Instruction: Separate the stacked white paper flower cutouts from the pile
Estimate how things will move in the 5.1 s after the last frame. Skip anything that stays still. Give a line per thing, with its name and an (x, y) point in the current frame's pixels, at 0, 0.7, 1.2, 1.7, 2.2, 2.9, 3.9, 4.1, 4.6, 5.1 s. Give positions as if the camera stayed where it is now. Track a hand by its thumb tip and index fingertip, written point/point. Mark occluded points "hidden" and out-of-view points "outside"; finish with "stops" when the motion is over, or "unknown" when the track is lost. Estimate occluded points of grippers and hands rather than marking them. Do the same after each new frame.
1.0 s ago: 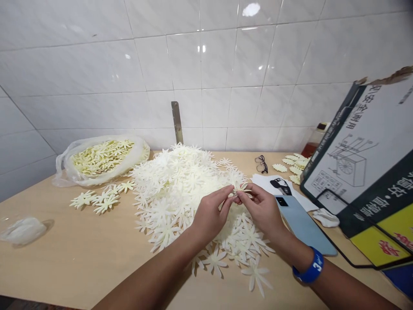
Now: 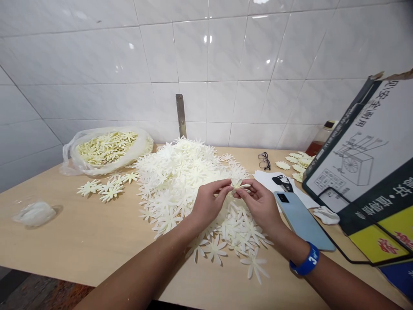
left hand: (231, 186)/(234, 189) (231, 184)/(230, 183) (234, 193)/(241, 189) (235, 187)/(238, 189) (225, 180)/(224, 185) (216, 176)/(216, 176) (231, 185)/(232, 175) (235, 191)/(238, 191) (235, 187)/(233, 183) (221, 175)/(221, 178)
right hand: (238, 187)/(239, 187) (240, 186)/(241, 184) (237, 187)/(232, 188) (236, 190)/(235, 195) (235, 192)/(235, 196) (238, 188)/(238, 192) (235, 189)/(236, 199) (234, 190)/(236, 199) (235, 189)/(239, 201) (233, 191)/(238, 202)

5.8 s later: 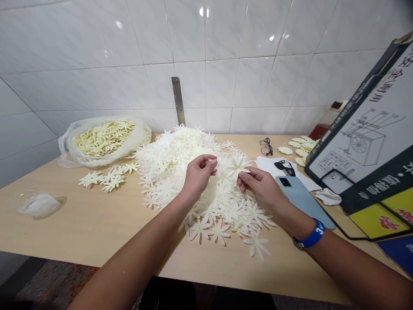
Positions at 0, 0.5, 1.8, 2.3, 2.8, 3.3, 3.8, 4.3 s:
stack of white paper flower cutouts: (237, 167) (240, 172) (234, 171) (233, 171) (237, 173) (238, 179) (236, 175) (233, 175)
left hand: (219, 161)/(217, 160) (219, 163)/(221, 156) (210, 154)/(204, 152) (218, 161)/(216, 159) (235, 176)/(239, 174) (236, 178)/(239, 180) (234, 174)/(232, 180) (235, 172)/(233, 176)

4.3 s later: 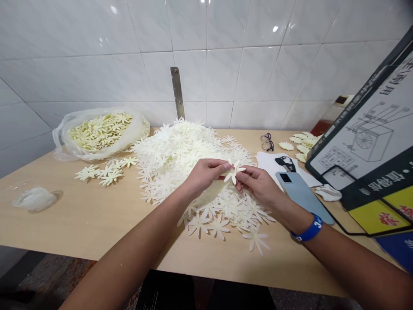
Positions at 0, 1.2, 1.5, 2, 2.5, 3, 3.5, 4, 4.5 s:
stack of white paper flower cutouts: (234, 171) (237, 168) (236, 170) (237, 169) (235, 173) (237, 170) (238, 170) (238, 171) (240, 164)
left hand: (236, 167)/(234, 171) (229, 163)/(230, 160) (232, 167)/(233, 171) (210, 150)/(208, 150) (230, 165)/(233, 164) (218, 154)/(217, 155) (211, 153)/(215, 153) (234, 167)/(234, 170) (212, 150)/(207, 149)
right hand: (235, 174)/(236, 181) (234, 170)/(237, 180) (234, 172)/(237, 181) (237, 170)/(240, 180) (237, 169)/(241, 182) (237, 170)/(238, 179) (239, 169)/(241, 177) (237, 170)/(240, 181) (240, 167)/(241, 175)

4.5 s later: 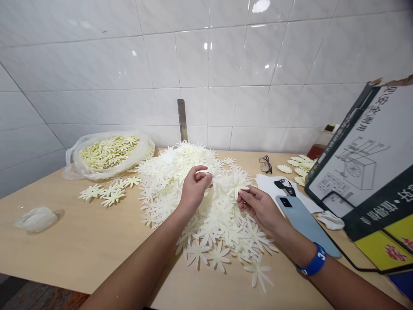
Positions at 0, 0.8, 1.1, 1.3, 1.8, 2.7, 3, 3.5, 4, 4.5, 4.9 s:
stack of white paper flower cutouts: (239, 189) (239, 194) (239, 195) (238, 196) (235, 194) (234, 197) (234, 193) (236, 192) (237, 191) (239, 192) (237, 196)
left hand: (212, 174)/(208, 172) (235, 197)/(241, 195) (236, 198)/(241, 198) (236, 196)/(239, 198) (235, 194)/(233, 200) (235, 197)/(233, 200) (231, 189)/(228, 191) (213, 174)/(209, 176) (213, 176)/(214, 172) (229, 193)/(237, 191) (234, 198)/(236, 198)

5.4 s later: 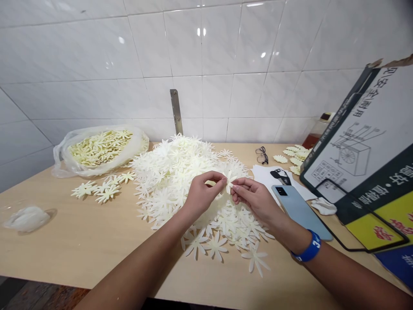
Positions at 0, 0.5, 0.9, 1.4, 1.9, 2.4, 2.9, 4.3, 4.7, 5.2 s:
left hand: (227, 181)/(227, 184) (230, 186)/(227, 187) (232, 187)/(228, 189) (228, 181)/(227, 185) (215, 168)/(213, 172) (206, 164)/(204, 166) (209, 166)/(215, 167) (228, 182)/(233, 181) (222, 176)/(225, 178) (210, 165)/(206, 167)
right hand: (233, 186)/(232, 188) (233, 186)/(231, 197) (233, 187)/(232, 197) (232, 187)/(233, 199) (233, 185)/(233, 197) (234, 183)/(234, 195) (233, 184)/(233, 196) (233, 184)/(233, 197) (233, 185)/(234, 198) (237, 182)/(236, 192)

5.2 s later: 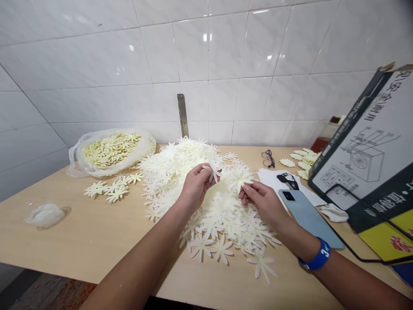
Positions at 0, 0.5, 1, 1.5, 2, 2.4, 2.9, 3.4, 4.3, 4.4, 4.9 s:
stack of white paper flower cutouts: (241, 180) (247, 176) (251, 174) (245, 177) (244, 177) (246, 174) (249, 172) (259, 166) (239, 186) (237, 186) (236, 196)
single white paper flower cutout: (214, 171) (224, 179) (225, 182) (230, 185) (230, 188) (233, 183) (215, 174) hidden hidden hidden hidden
left hand: (216, 168)/(213, 170) (226, 174)/(221, 183) (229, 178)/(221, 178) (233, 186)/(226, 191) (231, 188)/(234, 188) (231, 180)/(233, 189) (214, 170)/(216, 174) (205, 167)/(209, 160) (232, 181)/(230, 184) (234, 184)/(231, 188) (238, 195)/(235, 196)
right hand: (243, 185)/(242, 195) (248, 182)/(246, 192) (252, 181)/(247, 186) (246, 185)/(244, 188) (246, 184)/(243, 185) (248, 182)/(244, 184) (250, 181)/(246, 183) (260, 173)/(256, 178) (240, 189)/(242, 201) (240, 190)/(241, 202) (237, 193)/(241, 207)

